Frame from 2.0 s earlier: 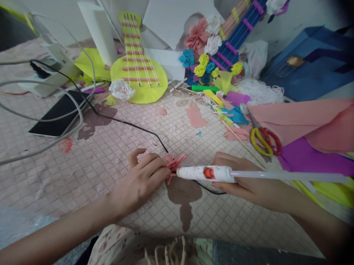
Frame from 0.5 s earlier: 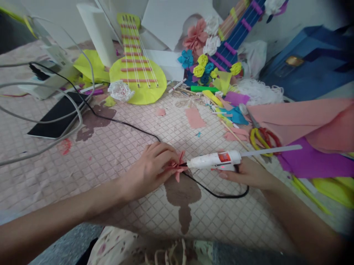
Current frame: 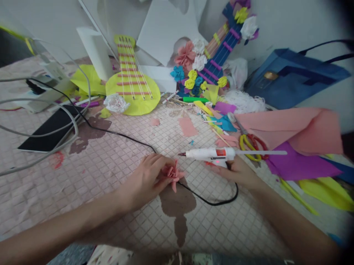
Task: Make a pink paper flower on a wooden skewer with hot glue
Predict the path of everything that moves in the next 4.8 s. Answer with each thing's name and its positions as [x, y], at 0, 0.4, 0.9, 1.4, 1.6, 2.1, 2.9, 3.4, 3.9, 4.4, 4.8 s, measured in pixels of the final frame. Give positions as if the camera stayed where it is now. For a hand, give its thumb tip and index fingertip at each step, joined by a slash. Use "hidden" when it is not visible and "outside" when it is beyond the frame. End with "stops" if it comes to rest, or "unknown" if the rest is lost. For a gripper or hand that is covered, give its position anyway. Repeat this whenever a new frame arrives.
pink paper flower: [174, 174] [173, 172] [171, 171] [171, 171] [173, 170] [172, 169] [166, 163] [164, 169] [164, 168] [163, 170] [163, 170]
white hot glue gun: [215, 155] [208, 120] [201, 110] stops
black power cord: [150, 146] [150, 146] [150, 146] [150, 146] [150, 146] [150, 146] [149, 144] [160, 127] stops
left hand: [174, 177]/[176, 170] [171, 176]/[174, 165] [169, 173]/[172, 162] [170, 175]/[172, 165] [168, 175]/[172, 163] [170, 177]/[173, 162] [161, 168]/[161, 155] [161, 172]/[162, 159] [161, 173]/[162, 161] [155, 164]/[155, 156] [158, 145]/[161, 147]
right hand: [211, 168]/[208, 164] [205, 130]/[206, 131] [197, 119]/[200, 118] [192, 160]/[190, 153] [179, 182]/[177, 168] [179, 177]/[176, 167] [190, 164]/[190, 167] [198, 150]/[195, 144] [171, 173]/[168, 161] [191, 155]/[188, 153] [184, 170]/[181, 171]

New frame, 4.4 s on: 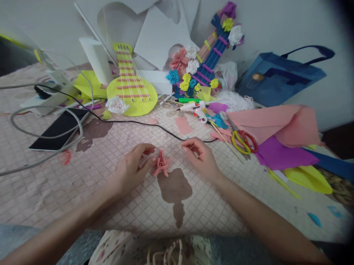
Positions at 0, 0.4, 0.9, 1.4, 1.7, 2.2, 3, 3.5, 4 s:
pink paper flower: [161, 164] [161, 164] [162, 164] [162, 163] [161, 164] [162, 163] [161, 155] stops
left hand: [154, 158]/[155, 152] [157, 141]/[159, 143] [155, 153]/[156, 154] [158, 160]/[157, 165] [156, 150]/[157, 151] [154, 158]/[153, 161] [153, 150]/[154, 151] [157, 157]/[156, 153] [155, 155]/[156, 150]
right hand: [186, 149]/[183, 148] [180, 163]/[178, 164] [178, 160]/[176, 162] [177, 163]/[170, 161] [175, 168]/[175, 170] [174, 161]/[172, 162] [176, 164]/[171, 162] [174, 163]/[169, 159] [173, 161]/[169, 158]

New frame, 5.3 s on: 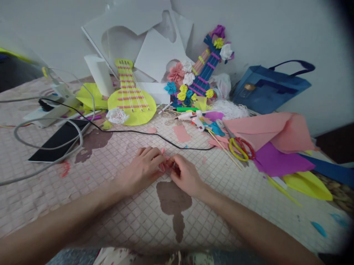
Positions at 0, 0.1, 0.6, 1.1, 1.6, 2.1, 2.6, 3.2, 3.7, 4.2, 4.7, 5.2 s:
wooden skewer: [225, 149] [225, 149] [225, 149] [223, 147] [220, 145] [175, 163] [172, 164] [172, 172] [175, 165] [176, 158] [177, 166] [177, 166]
left hand: [162, 168]/[165, 164] [163, 168]/[166, 165] [162, 167]/[164, 169] [161, 165]/[166, 166] [154, 157]/[155, 155] [158, 163]/[153, 161] [155, 162]/[153, 157] [161, 177]/[163, 167] [160, 167]/[158, 161] [155, 161]/[154, 159] [153, 165]/[155, 159] [155, 163]/[154, 161]
right hand: [172, 170]/[168, 168] [172, 170]/[168, 167] [176, 168]/[170, 164] [221, 145]/[223, 145] [214, 146]/[214, 145] [171, 170]/[171, 164] [170, 168]/[165, 166] [169, 170]/[165, 168] [173, 167]/[169, 166] [179, 162]/[173, 160] [173, 167]/[166, 167] [170, 169]/[165, 170]

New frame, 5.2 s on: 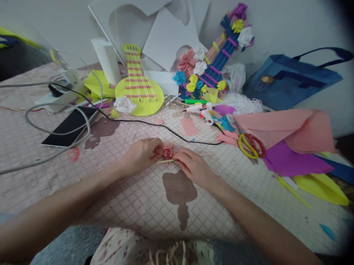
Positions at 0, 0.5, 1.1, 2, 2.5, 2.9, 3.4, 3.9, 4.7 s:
left hand: [162, 154]/[161, 152] [158, 152]/[161, 151] [167, 161]/[170, 157] [167, 161]/[168, 155] [167, 160]/[166, 158] [168, 160]/[168, 156] [169, 160]/[169, 157] [170, 162]/[167, 159] [169, 159]/[166, 159]

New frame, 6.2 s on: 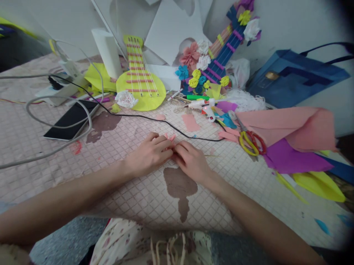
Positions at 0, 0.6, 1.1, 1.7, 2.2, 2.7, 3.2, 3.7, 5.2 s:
left hand: [172, 155]/[168, 157] [170, 156]/[170, 155] [173, 155]/[172, 153] [169, 152]/[170, 152] [167, 151]/[168, 151] [167, 153]/[167, 153] [164, 156]/[166, 155] stops

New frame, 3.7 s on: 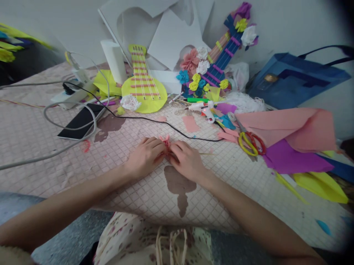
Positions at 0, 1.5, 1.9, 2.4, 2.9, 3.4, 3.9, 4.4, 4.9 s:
right hand: [171, 156]/[169, 153] [171, 156]/[170, 152] [172, 156]/[170, 155] [172, 155]/[169, 153] [171, 156]/[169, 155] [171, 155]/[167, 153] [171, 154]/[169, 155] [173, 154]/[171, 155] [168, 156]/[172, 160]

